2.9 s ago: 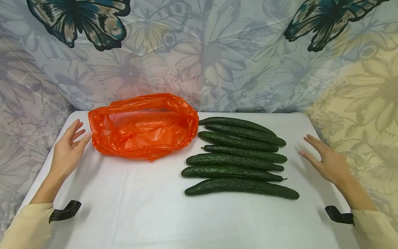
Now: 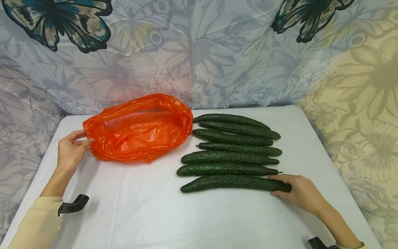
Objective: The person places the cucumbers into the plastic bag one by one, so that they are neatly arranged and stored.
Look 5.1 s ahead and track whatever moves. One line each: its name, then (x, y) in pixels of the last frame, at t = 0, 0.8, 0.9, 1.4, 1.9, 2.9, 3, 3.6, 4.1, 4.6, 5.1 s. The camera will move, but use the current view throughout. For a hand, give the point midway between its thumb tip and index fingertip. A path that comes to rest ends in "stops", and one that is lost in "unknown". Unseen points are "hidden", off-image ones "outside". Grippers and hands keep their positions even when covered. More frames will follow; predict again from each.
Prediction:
long dark green cucumber: (237, 181) (240, 190) (240, 190) (236, 192) (231, 172) (201, 134) (198, 131) (186, 123) (170, 120) (154, 121) (147, 121)
right hand: (277, 188) (284, 197) (284, 198) (283, 197) (276, 183) (245, 139) (240, 135) (228, 126) (211, 120) (194, 117) (186, 116)

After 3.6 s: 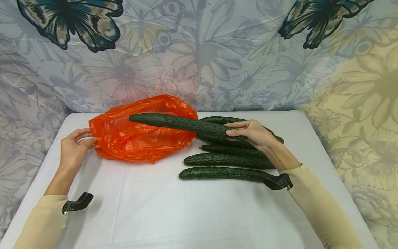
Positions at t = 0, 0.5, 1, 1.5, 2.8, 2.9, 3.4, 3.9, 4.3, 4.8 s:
long dark green cucumber: (190, 124) (174, 121) (158, 122) (152, 121) (147, 129) stops
right hand: (232, 129) (216, 123) (199, 119) (190, 117) (181, 117) (182, 119) (193, 119) (196, 120) stops

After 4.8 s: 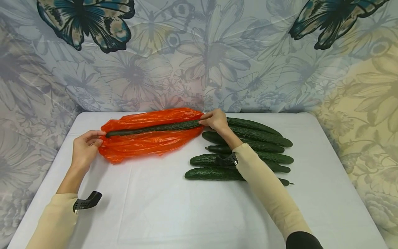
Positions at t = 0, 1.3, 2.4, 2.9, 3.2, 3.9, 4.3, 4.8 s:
left hand: (105, 138) (118, 135) (111, 140) stops
right hand: (205, 120) (199, 124) (207, 125) (223, 130) (238, 136) (268, 162) (274, 179) (270, 184)

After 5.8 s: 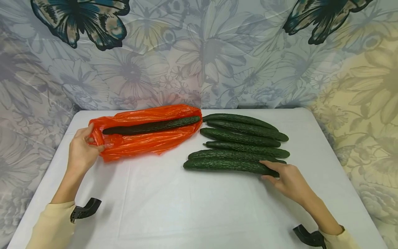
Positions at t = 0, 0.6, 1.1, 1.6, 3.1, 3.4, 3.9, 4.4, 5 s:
dark green cucumber with thin stem: (235, 165) (231, 136) (217, 121) (191, 121) (149, 127) (148, 128) (152, 135) stops
right hand: (267, 170) (263, 143) (246, 125) (223, 123) (178, 126) (176, 126) (176, 132) (177, 137) (179, 134)

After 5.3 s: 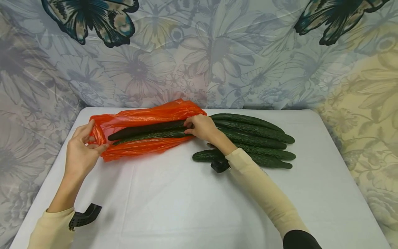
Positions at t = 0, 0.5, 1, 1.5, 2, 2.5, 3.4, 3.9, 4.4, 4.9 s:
curved dark green cucumber: (243, 158) (243, 158) (243, 158) (243, 158) (242, 157) (241, 164) (240, 166) (236, 163) (227, 147) (198, 135)
right hand: (189, 130) (205, 124) (228, 130) (257, 153) (275, 164) (274, 169) (275, 176) (272, 176) (263, 160) (236, 143)

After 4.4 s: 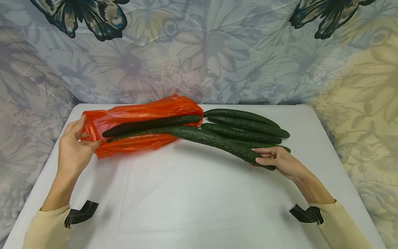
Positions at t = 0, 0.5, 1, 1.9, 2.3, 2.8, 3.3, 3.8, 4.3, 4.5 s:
curved dark green cucumber: (223, 142) (194, 130) (169, 124) (143, 113) stops
right hand: (259, 155) (232, 138) (210, 127) (176, 110) (174, 106) (176, 108) (181, 108) (196, 109) (228, 119) (241, 124)

